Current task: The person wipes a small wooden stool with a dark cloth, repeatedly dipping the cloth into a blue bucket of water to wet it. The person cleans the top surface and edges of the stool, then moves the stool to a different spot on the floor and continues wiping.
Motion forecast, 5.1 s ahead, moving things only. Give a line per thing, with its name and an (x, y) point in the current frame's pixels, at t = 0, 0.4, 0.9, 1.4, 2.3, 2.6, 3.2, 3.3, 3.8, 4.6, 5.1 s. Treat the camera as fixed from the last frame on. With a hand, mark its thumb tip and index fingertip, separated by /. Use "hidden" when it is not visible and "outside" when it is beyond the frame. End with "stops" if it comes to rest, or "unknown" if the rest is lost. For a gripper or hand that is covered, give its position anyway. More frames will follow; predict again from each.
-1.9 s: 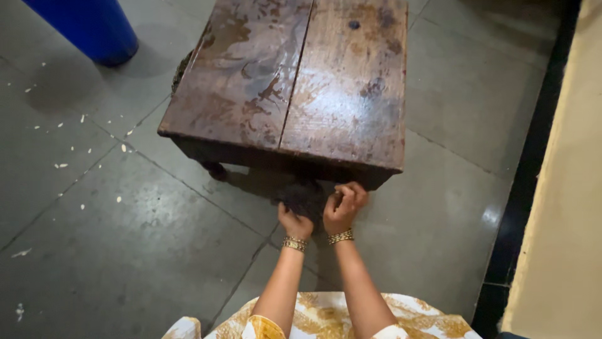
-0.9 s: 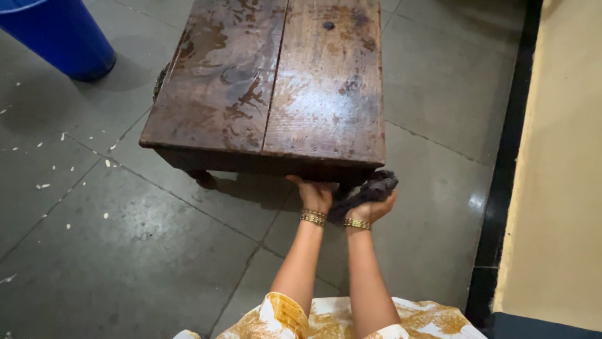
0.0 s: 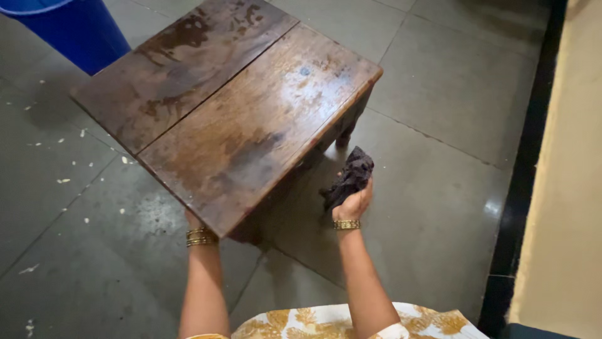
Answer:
dark cloth: (351, 176) (310, 167) (320, 152) (261, 212) (284, 200) (296, 187) (327, 160) (310, 173) (352, 131) (353, 124) (353, 136)
left hand: (182, 182)/(202, 171) (163, 183)/(174, 176) (232, 183)/(202, 167) (235, 183)/(209, 163) (242, 187)/(223, 168) (272, 178)/(253, 157) (291, 174)/(277, 147) (288, 176)/(276, 148) (287, 174)/(274, 148) stops
right hand: (368, 177)/(362, 164) (303, 169)/(318, 155) (318, 156)/(330, 141) (272, 201)/(280, 187) (281, 207)/(292, 197) (287, 193)/(305, 183) (316, 164)/(335, 154) (299, 177)/(319, 167) (355, 131)/(367, 119) (356, 135)/(367, 118) (370, 121)/(379, 103)

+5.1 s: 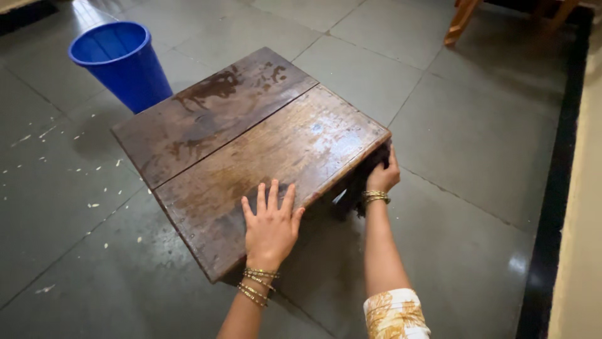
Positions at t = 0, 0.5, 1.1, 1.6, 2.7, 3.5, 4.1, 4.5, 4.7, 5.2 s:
dark cloth: (367, 174) (305, 226) (332, 199) hidden (299, 232) (324, 206) (329, 201) (276, 250) (289, 234) (303, 218)
left hand: (301, 209)/(291, 183) (289, 203)/(287, 189) (286, 207)/(280, 191) (283, 202)/(279, 190) (284, 204)/(279, 192) stops
right hand: (383, 161)/(393, 144) (310, 229)/(319, 215) (326, 203)/(335, 191) (240, 285)/(244, 268) (300, 232)/(305, 221) (332, 201)/(343, 186) (337, 198)/(346, 181) (277, 252)/(285, 234) (288, 245)/(291, 221) (304, 220)/(311, 207)

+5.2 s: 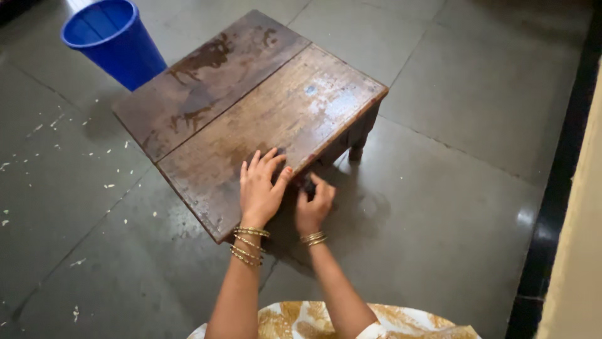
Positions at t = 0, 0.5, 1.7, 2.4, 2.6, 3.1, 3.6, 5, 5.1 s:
dark cloth: (307, 186) (301, 189) (343, 158) (320, 186) (303, 197) (295, 209) (303, 196) (295, 200) (290, 208)
right hand: (308, 188)/(314, 175) (301, 188)/(309, 175) (345, 151)/(351, 145) (318, 179)/(325, 171) (301, 193)/(311, 184) (283, 207)/(294, 196) (298, 190)/(309, 186) (287, 196)/(300, 190) (281, 206)/(290, 196)

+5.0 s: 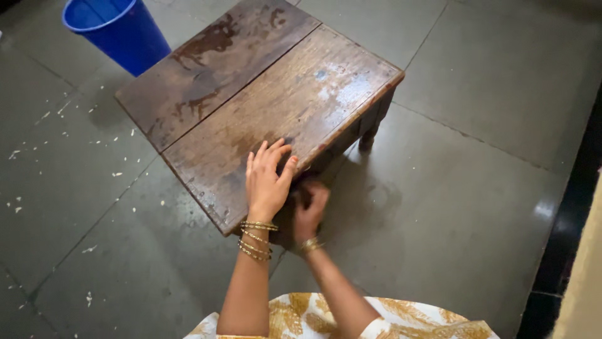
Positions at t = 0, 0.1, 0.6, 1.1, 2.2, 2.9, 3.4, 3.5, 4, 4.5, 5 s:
small wooden stool: (255, 99) (255, 99) (255, 99) (255, 99) (255, 99) (255, 99) (255, 99) (255, 99) (251, 119) stops
dark cloth: (303, 194) (298, 203) (319, 181) (349, 147) (365, 156) (365, 163) (376, 165) (377, 157) (382, 156) (373, 181) (375, 190)
left hand: (294, 158)/(288, 147) (293, 159)/(286, 148) (295, 157)/(287, 147) (317, 159)/(290, 131) (370, 126)/(365, 99) (354, 129)/(373, 96) (354, 131)/(371, 100) (352, 138)/(369, 105) (335, 156)/(361, 125) (327, 179)/(360, 153) (339, 184)/(361, 161)
right hand: (295, 190)/(308, 184) (289, 201)/(298, 190) (313, 174)/(321, 164) (344, 141)/(354, 135) (372, 150)/(384, 137) (367, 161)/(380, 147) (396, 156)/(399, 145) (401, 149)/(401, 138) (403, 149)/(400, 135) (401, 162)/(389, 159) (404, 170)/(399, 154)

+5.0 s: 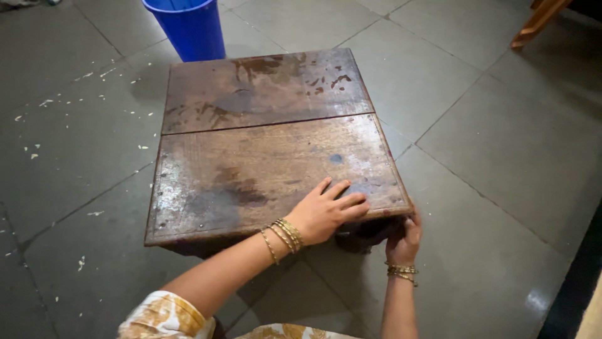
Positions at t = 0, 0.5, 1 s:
dark cloth: (374, 232) (406, 193) (402, 193)
left hand: (342, 219)/(370, 203) (399, 216)/(394, 169) (395, 218)/(392, 173)
right hand: (408, 220)/(407, 202) (408, 199)/(409, 195) (397, 203)/(398, 185)

